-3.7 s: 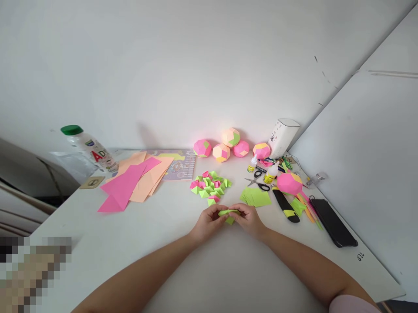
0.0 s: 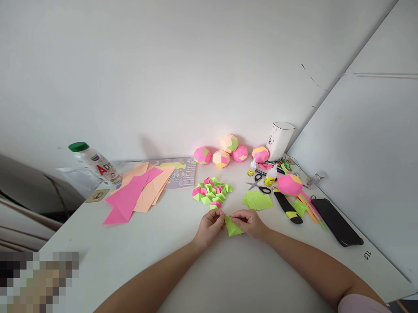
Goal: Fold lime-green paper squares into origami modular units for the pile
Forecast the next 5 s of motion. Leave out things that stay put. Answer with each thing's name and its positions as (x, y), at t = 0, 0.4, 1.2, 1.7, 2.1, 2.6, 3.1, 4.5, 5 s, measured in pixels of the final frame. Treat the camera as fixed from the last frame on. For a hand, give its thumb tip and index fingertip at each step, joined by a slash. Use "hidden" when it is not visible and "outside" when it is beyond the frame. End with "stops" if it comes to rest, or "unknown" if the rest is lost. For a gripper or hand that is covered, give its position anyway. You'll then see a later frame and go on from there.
lime-green origami paper: (232, 227) (235, 230) (231, 221) (231, 221) (230, 220) (228, 223) stops
left hand: (227, 214)/(224, 218) (230, 219)/(228, 221) (225, 212)/(223, 217) (222, 209)/(221, 213) (225, 211)/(222, 209) (227, 215)/(220, 214) (229, 221)/(229, 209) (230, 219)/(232, 219) (230, 220)/(232, 220)
right hand: (232, 220)/(228, 219) (233, 221)/(230, 223) (239, 212)/(241, 214) (236, 214)/(238, 218) (235, 216)/(236, 216) (233, 220)/(231, 209) (232, 220)/(231, 213) (234, 218)/(233, 217) (234, 218)/(235, 218)

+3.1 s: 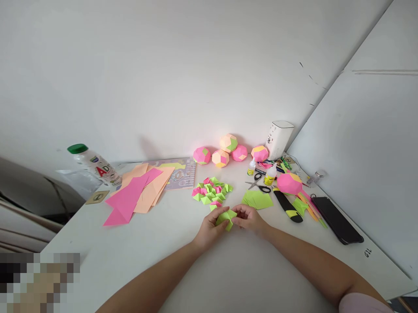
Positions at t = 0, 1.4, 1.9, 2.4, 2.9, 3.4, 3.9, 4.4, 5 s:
lime-green origami paper: (227, 218) (227, 220) (226, 220) (227, 220) (229, 221) (230, 223) (230, 225) stops
left hand: (229, 220)/(229, 208) (230, 219)/(232, 218) (230, 220)/(232, 219) (230, 218)/(231, 219) (230, 219)/(232, 218) (230, 219)/(231, 222) (229, 218)/(229, 222) (228, 219)/(225, 223) (229, 219)/(227, 220)
right hand: (232, 220)/(231, 213) (234, 218)/(233, 217) (234, 217)/(235, 217) (235, 214)/(236, 217) (234, 218)/(231, 217) (233, 219)/(231, 219) stops

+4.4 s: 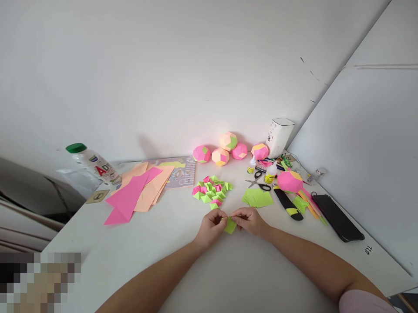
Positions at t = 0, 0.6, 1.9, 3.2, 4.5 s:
lime-green origami paper: (231, 226) (231, 225) (231, 226) (228, 215) (230, 222)
left hand: (229, 217)/(226, 221) (229, 217)/(227, 218) (230, 219)/(227, 222) (223, 210)/(224, 209) (230, 220)/(231, 212)
right hand: (232, 219)/(230, 220) (233, 218)/(232, 219) (235, 218)/(236, 223) (234, 209)/(234, 212) (234, 216)/(230, 212)

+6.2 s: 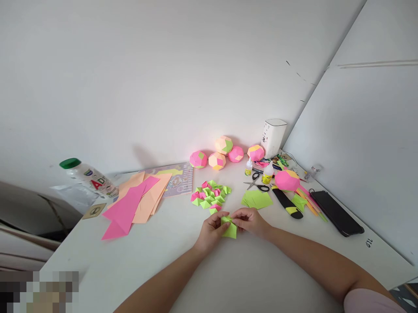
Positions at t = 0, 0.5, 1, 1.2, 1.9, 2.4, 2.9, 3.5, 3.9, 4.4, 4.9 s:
lime-green origami paper: (230, 227) (229, 227) (228, 223) (229, 223) (230, 226) (230, 227) (230, 230) (231, 234) (231, 234) (232, 233) (230, 216)
left hand: (230, 223)/(229, 215) (230, 223)/(228, 215) (229, 220)/(228, 214) (229, 220)/(229, 214) (229, 221)/(233, 222) (229, 220)/(233, 222) (231, 223)/(229, 227) (230, 224)/(218, 232) (230, 223)/(216, 233) (231, 222)/(229, 227) (227, 218)/(224, 223)
right hand: (233, 220)/(231, 219) (233, 221)/(229, 219) (232, 224)/(228, 220) (233, 222)/(229, 219) (232, 223)/(232, 224) (232, 222)/(232, 225) (234, 226)/(237, 229) (234, 227)/(239, 231) (234, 227)/(239, 231) (233, 225)/(240, 229) (235, 216)/(234, 218)

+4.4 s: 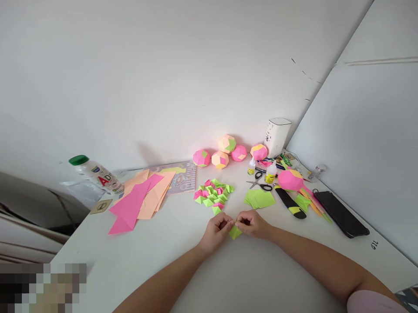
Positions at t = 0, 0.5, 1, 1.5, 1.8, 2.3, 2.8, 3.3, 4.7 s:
lime-green origami paper: (235, 231) (233, 215) (233, 219) (233, 220) (232, 220) (232, 218) (230, 220) (231, 222) (231, 218)
left hand: (234, 220)/(231, 226) (230, 216)/(226, 221) (233, 219)/(229, 213) (234, 221)/(232, 214) (233, 221)/(232, 214) (233, 220)/(231, 213) (233, 220)/(232, 217) (233, 220)/(232, 223) (230, 216)/(233, 230)
right hand: (236, 224)/(242, 228) (237, 214)/(237, 216) (237, 216)/(235, 217) (237, 216)/(232, 212) (237, 218)/(232, 213) (235, 223)/(235, 218) (236, 221)/(236, 220) (235, 221)/(235, 222) (237, 223)/(236, 225)

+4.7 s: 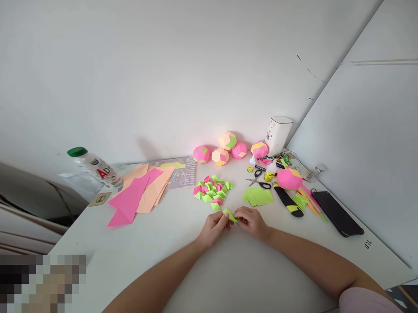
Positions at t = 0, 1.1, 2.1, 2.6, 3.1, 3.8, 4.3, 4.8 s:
left hand: (229, 213)/(232, 226) (228, 213)/(226, 225) (229, 212)/(228, 223) (230, 213)/(229, 224) (231, 215)/(235, 221) (233, 222)/(237, 224) stops

